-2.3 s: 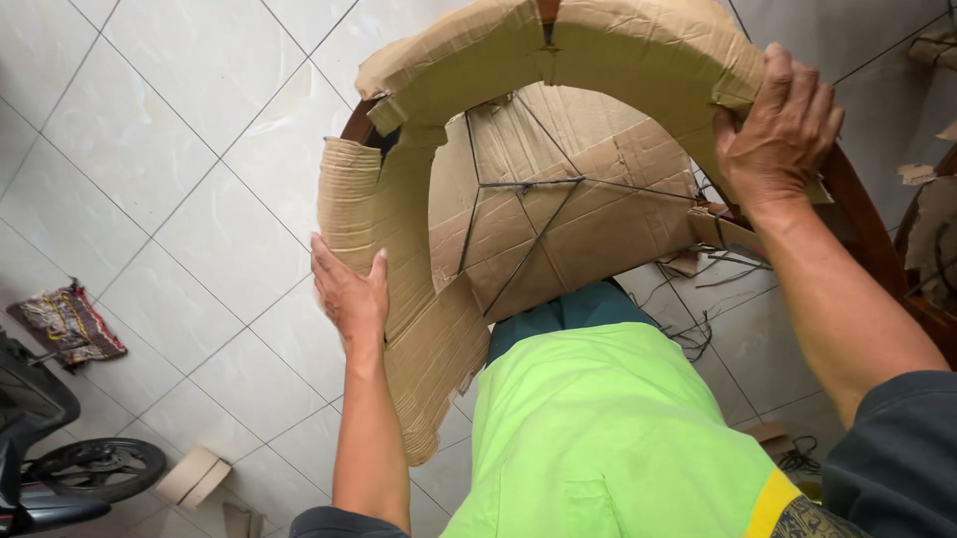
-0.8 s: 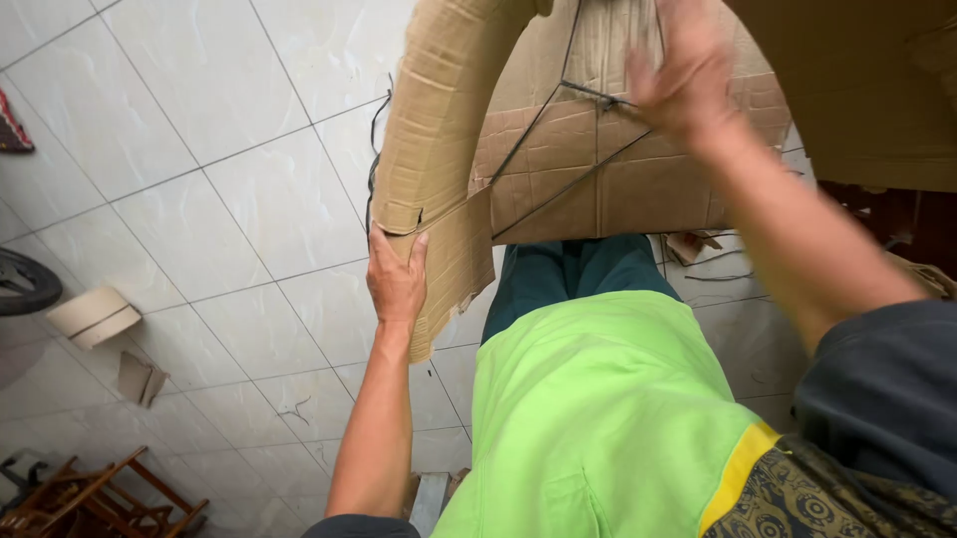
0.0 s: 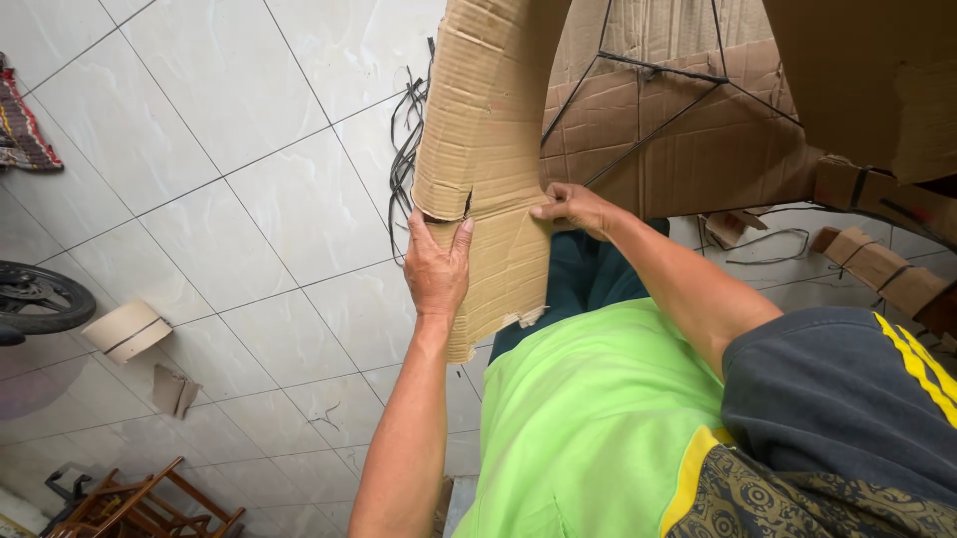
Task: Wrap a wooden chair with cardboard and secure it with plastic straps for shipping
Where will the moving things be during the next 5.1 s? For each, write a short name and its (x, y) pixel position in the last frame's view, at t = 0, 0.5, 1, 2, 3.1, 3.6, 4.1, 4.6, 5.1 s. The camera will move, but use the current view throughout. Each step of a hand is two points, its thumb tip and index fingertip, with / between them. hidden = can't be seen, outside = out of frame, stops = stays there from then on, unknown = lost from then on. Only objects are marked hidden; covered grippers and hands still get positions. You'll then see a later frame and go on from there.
curved corrugated cardboard sheet: (481, 172) (475, 175) (462, 173) (467, 150) (469, 143) (474, 138) (476, 138) (467, 121) (474, 128)
left hand: (468, 221)/(425, 203) (466, 221)/(423, 204) (463, 226)/(419, 209) (466, 249)/(432, 234) (460, 230)/(436, 232) (465, 220)/(429, 226) (459, 220)/(432, 227) (470, 223)/(437, 231) (495, 238)/(413, 214)
right hand: (532, 211)/(549, 207) (516, 185)/(513, 197) (490, 200)/(501, 187) (499, 256)/(505, 251) (497, 241)/(500, 216) (401, 161)/(422, 146) (401, 182)/(399, 123) (784, 195)/(829, 189) (777, 228)/(816, 208)

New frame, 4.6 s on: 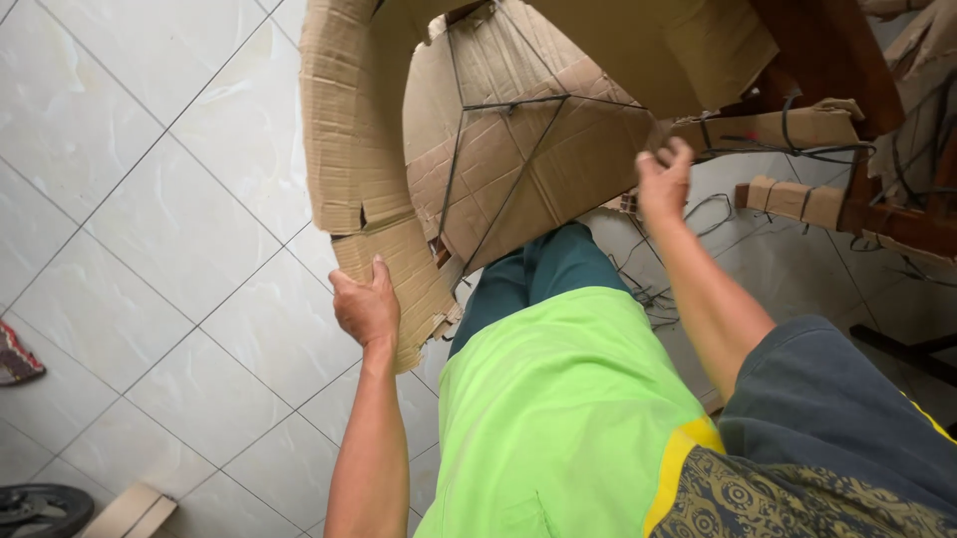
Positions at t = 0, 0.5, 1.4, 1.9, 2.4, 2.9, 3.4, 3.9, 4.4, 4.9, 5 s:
curved corrugated cardboard sheet: (363, 187) (368, 189) (380, 221) stops
bundle of black plastic straps: (359, 270) (359, 270) (359, 270) (359, 270) (359, 270) (359, 270) (389, 279) (391, 274) (414, 288) (484, 333) (500, 330)
left hand: (380, 260)/(355, 277) (402, 263)/(322, 264) (489, 413)/(504, 412) (420, 465)/(430, 463) (462, 428)/(447, 432) (451, 419)/(449, 421) (437, 413)/(430, 418) (393, 279)/(365, 283) (444, 313)/(435, 306) (449, 429)/(442, 418) (450, 443)/(448, 437)
right hand: (640, 153)/(671, 136) (652, 182)/(675, 156) (620, 232)/(620, 218) (506, 351)/(514, 334) (462, 361)/(464, 348) (427, 254)/(444, 240) (398, 231)/(421, 211) (390, 252)/(416, 234) (419, 296)/(423, 298) (469, 333)/(475, 337) (492, 329)/(500, 340)

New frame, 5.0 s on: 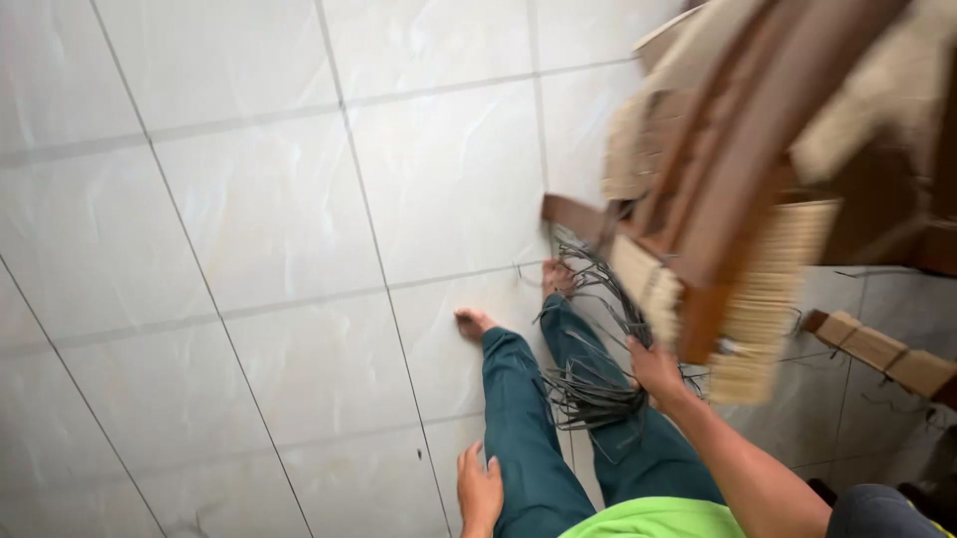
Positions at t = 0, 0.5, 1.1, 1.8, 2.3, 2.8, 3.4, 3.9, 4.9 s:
curved corrugated cardboard sheet: (785, 239) (785, 239) (792, 191) (834, 198) (819, 208) (821, 206) (877, 156) (838, 158) (796, 116)
bundle of black plastic straps: (621, 344) (710, 315) outside (778, 142) stops
left hand: (491, 454)/(480, 443) (630, 396)/(609, 374) (746, 392)/(714, 376) (744, 297)/(733, 294) (764, 338)/(749, 327) (839, 290)/(715, 254) (790, 185)/(726, 198) (811, 347)/(799, 299) (853, 7)/(788, 25)
right hand: (631, 340)/(637, 357) (754, 330)/(751, 323) outside (690, 438)/(685, 439) (839, 468)/(889, 388) (788, 375)/(791, 340) (922, 382)/(868, 305) (852, 305)/(847, 245) (714, 203)/(781, 133)

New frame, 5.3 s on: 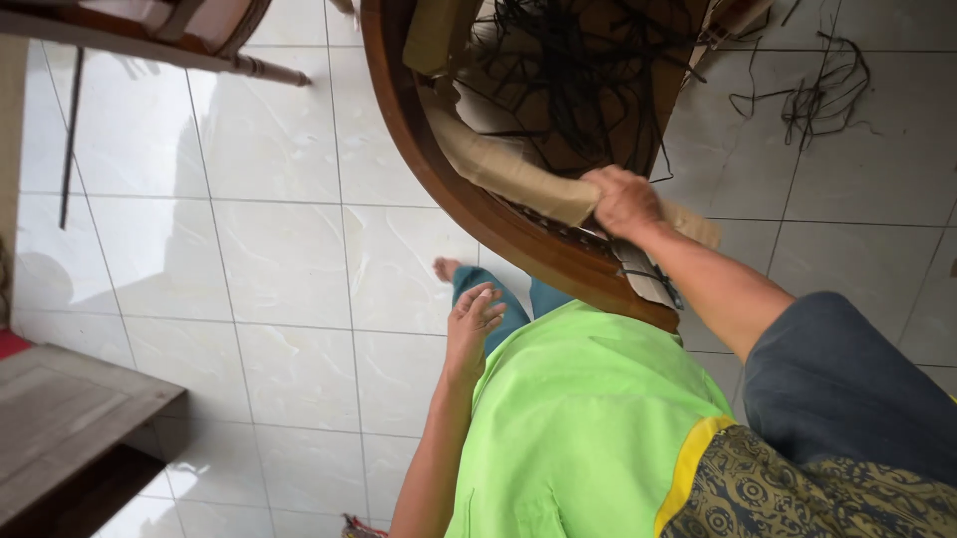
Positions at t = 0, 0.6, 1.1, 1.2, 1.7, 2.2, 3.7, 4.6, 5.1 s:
curved corrugated cardboard sheet: (561, 194) (551, 200) (591, 195) (588, 202) (521, 225) (520, 228) (514, 219) (503, 206) (503, 208)
left hand: (489, 292)/(491, 286) (408, 205)/(414, 198) (464, 125)/(430, 137) (468, 117)/(439, 146) (397, 153)/(389, 164) (388, 157)/(362, 142) (404, 177)/(442, 156) (426, 208)/(465, 178) (424, 207)/(451, 175)
right hand: (600, 200)/(584, 187) (585, 232)/(560, 197) (631, 222)/(595, 195) (633, 228)/(596, 201) (547, 294)/(573, 233) (543, 285)/(561, 257) (563, 285)/(560, 256) (512, 258)/(512, 225) (451, 232)/(468, 189)

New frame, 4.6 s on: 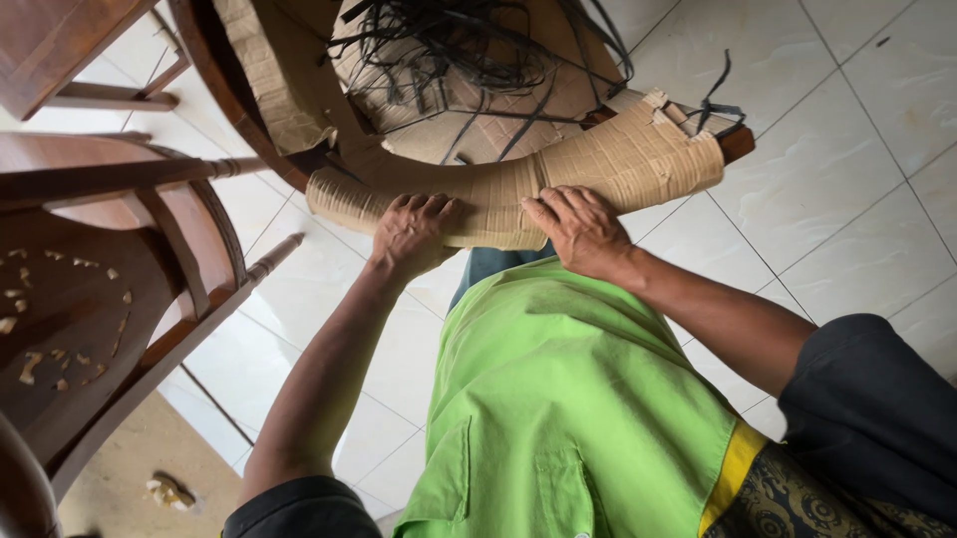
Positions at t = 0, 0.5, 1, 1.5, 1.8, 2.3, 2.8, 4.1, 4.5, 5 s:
curved corrugated cardboard sheet: (508, 194) (511, 192) (508, 188) (498, 208) (503, 209) (500, 188) (504, 183) (518, 194) (527, 187) (531, 191)
single black plastic strap: hidden hidden hidden hidden hidden hidden (541, 101) (438, 244) (460, 244) (461, 229)
left hand: (458, 254)/(461, 204) (455, 251)/(449, 211) (455, 254)/(438, 212) (463, 230)/(432, 209) (466, 249)/(446, 207) (443, 200)/(446, 194) (446, 204)/(449, 193) (454, 193)/(463, 214) (464, 219)/(454, 223) (466, 220)/(457, 220)
right hand: (556, 225)/(531, 202) (493, 252)/(471, 209) (460, 212)/(473, 202) (427, 167)/(448, 167) (417, 161)/(442, 175) (519, 125)/(543, 127) (566, 63)/(564, 69) (448, 278)/(443, 275) (478, 283)/(473, 282) (483, 203)/(486, 183)

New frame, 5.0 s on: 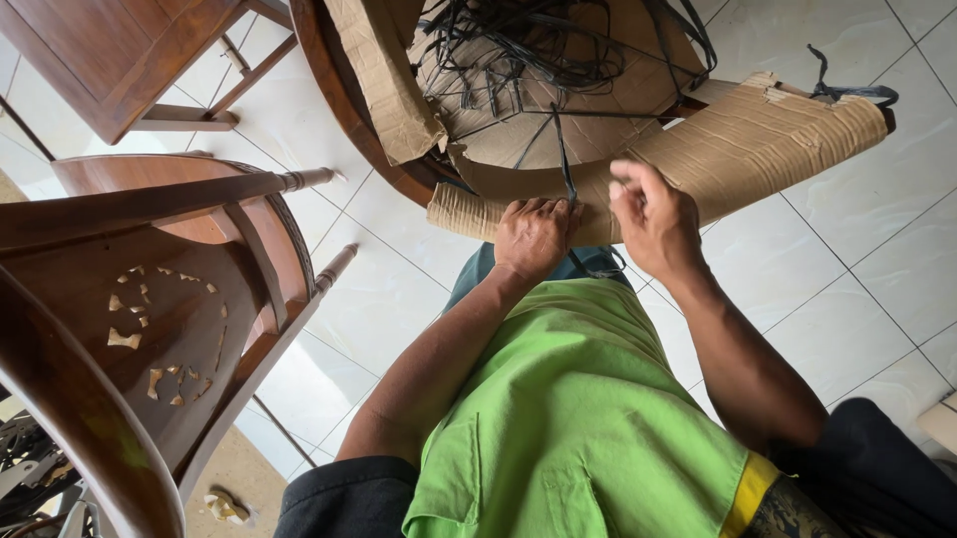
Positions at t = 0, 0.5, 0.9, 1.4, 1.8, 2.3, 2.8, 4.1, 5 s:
single black plastic strap: (571, 224) (569, 185) (565, 173) (505, 163) (525, 170) (542, 143) (550, 163) (549, 163) (555, 156)
left hand: (579, 214)/(564, 215) (578, 216)/(564, 217) (573, 145)/(557, 140) (464, 60)/(495, 80) (522, 108)/(535, 141) (546, 127)/(545, 143) (556, 147)/(556, 147) (572, 152)/(568, 158) (583, 153)/(581, 150)
right hand: (614, 192)/(612, 172) (564, 162)/(569, 135) (562, 170)/(552, 162) (547, 179)/(537, 158) (552, 93)/(536, 79) (600, 139)/(599, 145) (558, 147)/(565, 152) (573, 139)/(572, 128) (577, 122)/(574, 128)

